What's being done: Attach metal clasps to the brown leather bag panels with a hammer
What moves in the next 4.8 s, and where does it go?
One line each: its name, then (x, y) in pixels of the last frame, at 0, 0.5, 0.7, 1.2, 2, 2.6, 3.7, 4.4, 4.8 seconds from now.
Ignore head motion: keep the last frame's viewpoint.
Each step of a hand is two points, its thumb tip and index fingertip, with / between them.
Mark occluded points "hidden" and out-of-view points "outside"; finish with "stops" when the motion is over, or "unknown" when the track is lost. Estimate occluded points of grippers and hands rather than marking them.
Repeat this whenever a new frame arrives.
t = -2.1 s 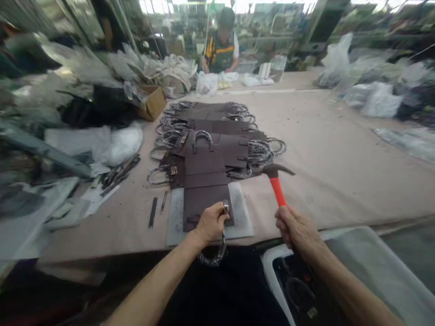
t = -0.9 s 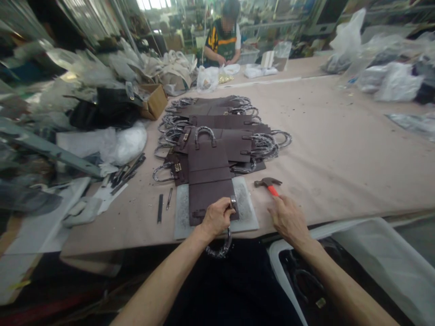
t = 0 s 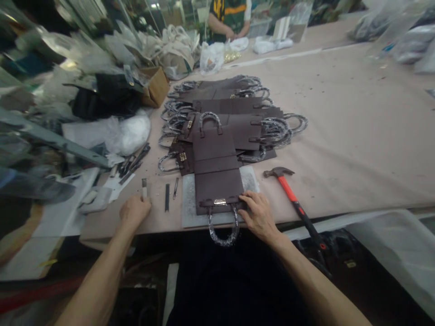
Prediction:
flat dark metal chisel: (167, 197) (167, 197) (167, 197) (167, 197) (167, 197) (167, 197) (177, 194) (197, 192) (192, 185)
left hand: (148, 198)/(145, 204) (201, 196)/(201, 197) (210, 203)/(211, 206) (205, 207)/(211, 208) (202, 213)/(212, 211) (198, 214)/(209, 206) (184, 201)/(184, 196) (209, 199)/(205, 195) (205, 188)/(199, 185)
right hand: (241, 209)/(239, 199) (241, 206)/(235, 197) (235, 203)/(229, 200) (232, 201)/(229, 202) (237, 207)/(232, 208) (233, 205)/(231, 202) stops

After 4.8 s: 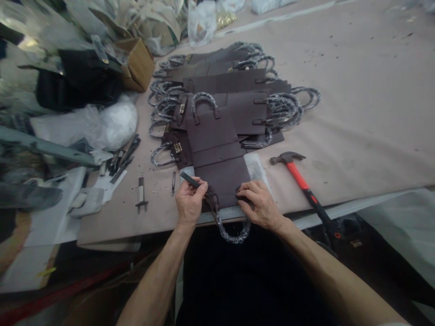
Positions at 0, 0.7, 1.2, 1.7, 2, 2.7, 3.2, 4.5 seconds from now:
flat dark metal chisel: (191, 181) (202, 185) (209, 187) (214, 188) (212, 192) (213, 191) (215, 190) (216, 190)
left hand: (206, 183)/(200, 180) (212, 192)/(206, 185) (218, 193)/(213, 188) (220, 193)/(221, 191) stops

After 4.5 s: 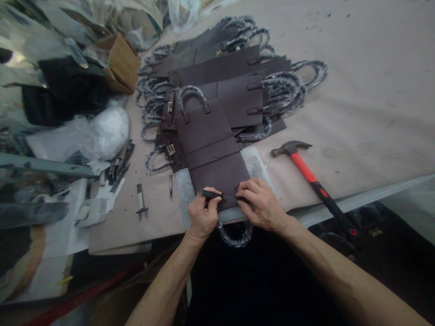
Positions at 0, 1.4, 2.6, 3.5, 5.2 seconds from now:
red-handled claw hammer: (313, 180) (313, 180) (313, 180) (307, 173) hidden
brown leather bag panel with handles: (212, 153) (212, 155) (211, 156) (208, 161) (208, 161)
right hand: (240, 201)/(236, 199) (240, 201)/(236, 199) (238, 202)/(233, 199) (300, 196)/(301, 205) unknown

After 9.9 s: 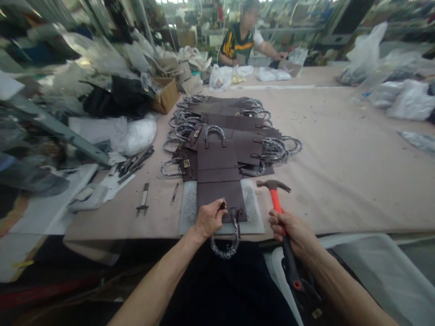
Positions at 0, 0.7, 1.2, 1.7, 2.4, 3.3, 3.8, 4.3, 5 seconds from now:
red-handled claw hammer: (281, 222) (262, 216) (278, 200) (282, 212) stops
flat dark metal chisel: (223, 205) (224, 208) (223, 204) (223, 206) (159, 187) (158, 196) stops
thin round metal punch: (175, 193) (175, 193) (175, 193) (175, 193) (175, 193) (191, 196) (214, 200) (219, 203) (221, 206)
left hand: (223, 209)/(226, 206) (224, 210)/(226, 207) (224, 210)/(227, 208) (226, 210)/(228, 207) (160, 194)/(158, 195) (191, 188)/(189, 189) (216, 200)/(215, 200) (218, 204)/(221, 204) (222, 207)/(225, 208)
right hand: (271, 206)/(274, 212) (263, 217)/(272, 226) (274, 206)/(280, 217) (237, 211)/(236, 200) (227, 215)/(226, 203) (226, 217)/(226, 204) (226, 217)/(226, 203) (227, 217)/(226, 203) (277, 213)/(280, 210)

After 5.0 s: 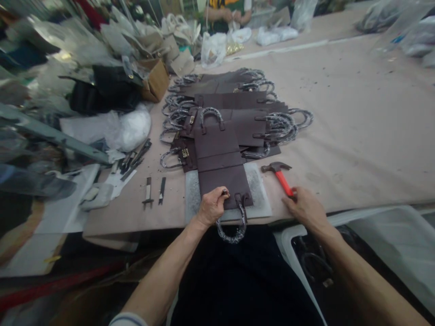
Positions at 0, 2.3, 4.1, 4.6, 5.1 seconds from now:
brown leather bag panel with handles: (220, 163) (217, 160) (114, 276) (88, 305) hidden
thin round metal punch: (224, 194) hidden (170, 182) stops
left hand: (225, 195)/(229, 195) (233, 200)/(234, 201) outside unknown
right hand: (285, 195)/(288, 192) (231, 203)/(230, 190) unknown

